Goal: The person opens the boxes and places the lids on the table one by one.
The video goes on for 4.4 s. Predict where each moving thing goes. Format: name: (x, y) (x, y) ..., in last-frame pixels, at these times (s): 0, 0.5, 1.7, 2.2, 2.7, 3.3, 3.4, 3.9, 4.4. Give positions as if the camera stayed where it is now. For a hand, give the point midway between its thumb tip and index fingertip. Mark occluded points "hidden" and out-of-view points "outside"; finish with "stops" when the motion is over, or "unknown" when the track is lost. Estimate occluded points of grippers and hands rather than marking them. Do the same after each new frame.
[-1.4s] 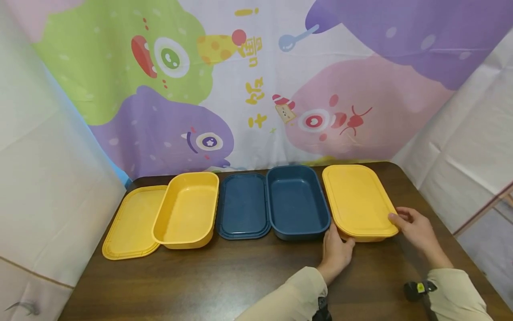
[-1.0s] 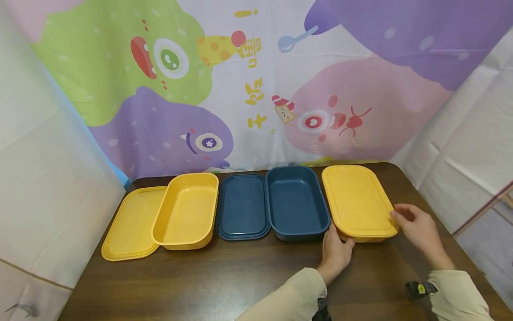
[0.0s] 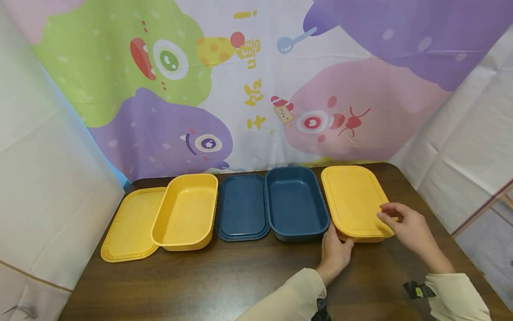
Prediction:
right hand: (371, 208) (362, 215) (355, 227) (353, 231) (353, 232) (353, 234) (353, 233) (354, 232) (355, 228)

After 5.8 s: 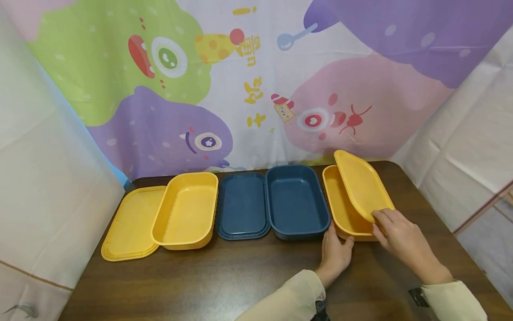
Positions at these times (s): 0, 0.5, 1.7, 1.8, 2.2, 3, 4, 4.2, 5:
yellow plastic lid: (364, 186) (366, 184) (382, 177) (384, 178) (392, 178) (399, 177) (403, 182) stops
right hand: (364, 216) (370, 212) (392, 205) (393, 205) (402, 204) (415, 203) (418, 205) stops

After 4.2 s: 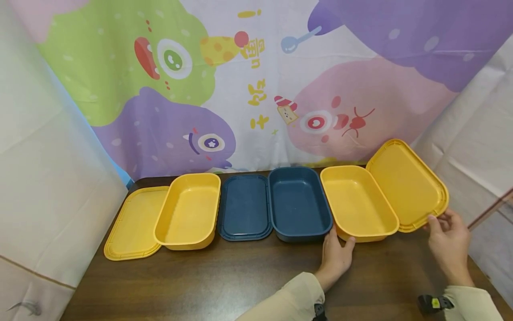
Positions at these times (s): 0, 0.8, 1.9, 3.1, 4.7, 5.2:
yellow plastic lid: (406, 185) (405, 187) (404, 193) (407, 194) (406, 205) (404, 205)
right hand: (420, 208) (419, 210) (417, 215) (417, 218) (418, 235) (418, 238)

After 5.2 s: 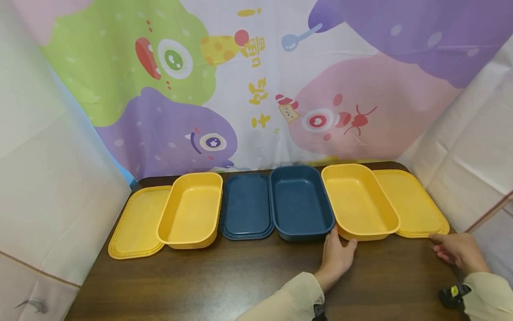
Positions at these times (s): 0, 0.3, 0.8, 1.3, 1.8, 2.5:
left hand: (339, 226) (339, 225) (339, 225) (341, 230) (343, 234) (342, 241)
right hand: (422, 237) (418, 235) (405, 226) (396, 220) (391, 217) (387, 212)

